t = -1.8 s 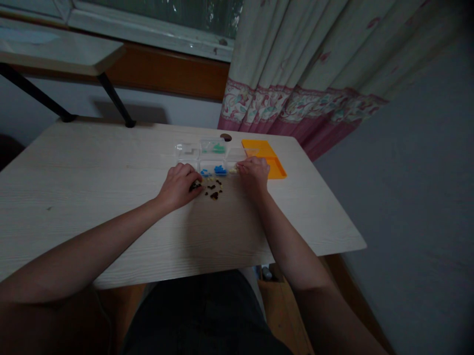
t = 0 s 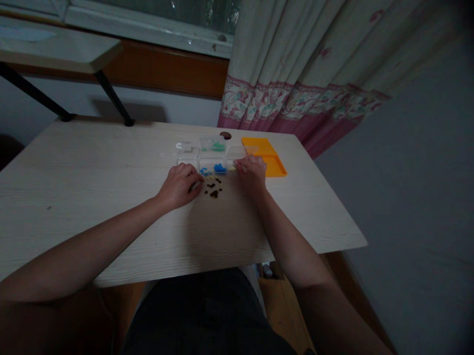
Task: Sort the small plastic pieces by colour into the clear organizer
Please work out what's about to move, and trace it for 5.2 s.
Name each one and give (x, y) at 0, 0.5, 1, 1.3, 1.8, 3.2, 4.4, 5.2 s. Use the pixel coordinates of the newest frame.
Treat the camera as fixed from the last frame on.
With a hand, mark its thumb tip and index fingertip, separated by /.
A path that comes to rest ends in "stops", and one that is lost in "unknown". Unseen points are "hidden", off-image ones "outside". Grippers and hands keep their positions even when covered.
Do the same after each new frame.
small yellow plastic piece: hidden hidden (197, 222) hidden hidden (202, 178) (229, 162) (234, 165)
left hand: (200, 185)/(203, 182) (201, 185)/(200, 184) (201, 187)/(202, 187) (198, 226)/(202, 220) (204, 202)/(203, 200) (201, 181)/(201, 180) (200, 185)/(196, 180) (200, 184)/(198, 183)
right hand: (237, 163)/(236, 164) (236, 163)/(234, 164) (231, 164)/(229, 166) (234, 163)/(231, 164) (233, 163)/(231, 164) (207, 182)/(204, 180) (233, 161)/(231, 162) (237, 162)/(237, 165)

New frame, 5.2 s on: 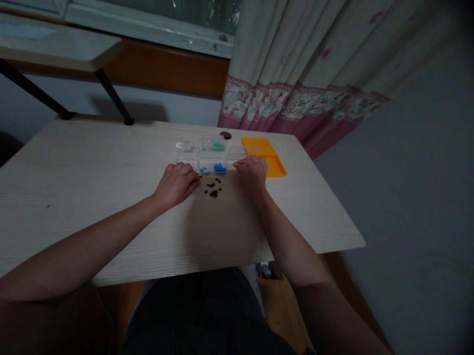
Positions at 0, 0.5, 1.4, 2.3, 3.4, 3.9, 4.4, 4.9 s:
small yellow plastic piece: hidden hidden (201, 175) (202, 174) (222, 164) (241, 154) (237, 161) (236, 163)
left hand: (199, 184)/(197, 183) (199, 182)/(196, 182) (199, 176)/(199, 177) (200, 174)/(200, 178) (201, 184)/(199, 178) stops
right hand: (237, 162)/(237, 165) (237, 161)/(237, 164) (214, 176)/(212, 173) (205, 180)/(203, 179) (223, 167)/(221, 166) (245, 155)/(243, 156) (241, 159)/(241, 161) (238, 160)/(238, 164)

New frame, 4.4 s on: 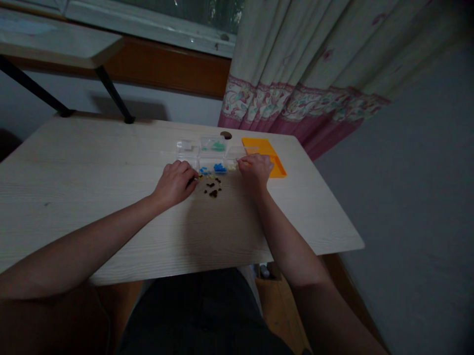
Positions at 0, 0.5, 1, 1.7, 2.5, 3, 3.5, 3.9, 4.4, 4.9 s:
small yellow plastic piece: hidden hidden hidden (196, 183) (198, 176) (200, 174) (200, 174) (200, 174) (233, 159) (238, 156)
left hand: (197, 181)/(196, 179) (198, 183)/(196, 182) (197, 180)/(195, 181) (198, 189)/(195, 184) (197, 177)/(197, 179) (198, 172)/(196, 178) (198, 171)/(197, 179) (199, 172)/(198, 180) (197, 177)/(199, 175) (196, 181)/(197, 176)
right hand: (241, 159)/(241, 161) (238, 160)/(239, 164) (238, 161)/(238, 164) (237, 161)/(237, 164) (217, 174)/(216, 173) (202, 180)/(200, 177) (204, 180)/(199, 179) (206, 179)/(202, 178) (235, 160)/(234, 161) (241, 157)/(239, 159)

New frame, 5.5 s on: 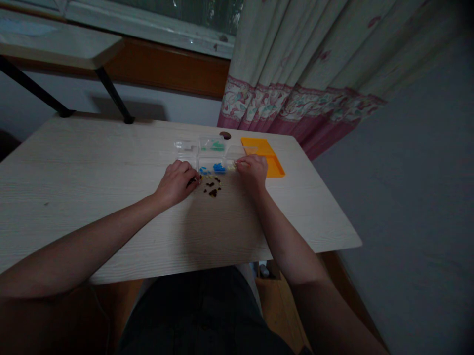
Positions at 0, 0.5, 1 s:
right hand: (238, 161)/(238, 162) (237, 162)/(237, 164) (222, 167)/(222, 168)

